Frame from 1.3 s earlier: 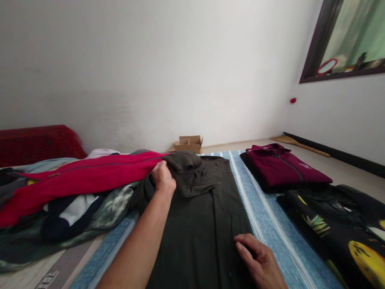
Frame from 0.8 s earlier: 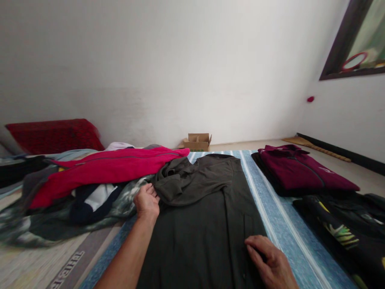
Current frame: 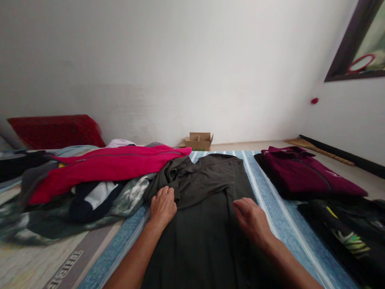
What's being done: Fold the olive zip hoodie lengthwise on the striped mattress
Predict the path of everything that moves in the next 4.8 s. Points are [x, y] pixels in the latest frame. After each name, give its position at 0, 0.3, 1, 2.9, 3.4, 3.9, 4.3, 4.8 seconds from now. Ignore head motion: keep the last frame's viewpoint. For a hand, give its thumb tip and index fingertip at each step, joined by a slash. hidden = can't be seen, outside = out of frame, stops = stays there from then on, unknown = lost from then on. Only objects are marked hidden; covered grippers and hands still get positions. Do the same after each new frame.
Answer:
olive zip hoodie: [203, 220] [201, 215] [195, 215] [202, 207] [203, 209] [202, 213] [207, 217] [205, 215]
left hand: [170, 201]/[174, 192] [164, 197]/[168, 189] [142, 191]/[139, 183] [251, 240]/[260, 238] unknown
right hand: [237, 206]/[232, 209] [226, 191]/[222, 190] [225, 193]/[225, 197] [227, 188]/[227, 183] [238, 199]/[240, 197] [239, 199]/[243, 196] [239, 197]/[246, 193] [239, 196]/[239, 191]

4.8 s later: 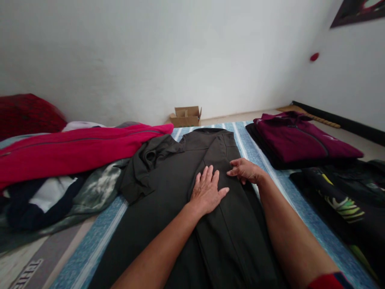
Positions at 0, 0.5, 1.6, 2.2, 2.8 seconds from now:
olive zip hoodie: [189, 197] [189, 193] [192, 186] [192, 193] [185, 217]
left hand: [227, 188]/[218, 171] [223, 163]/[219, 157] [228, 148]/[222, 143] [231, 154]/[227, 150] [265, 257]/[247, 218]
right hand: [226, 174]/[226, 168] [226, 170]/[225, 170] [228, 176]/[232, 173] [227, 176]/[232, 173] [233, 177]/[235, 175]

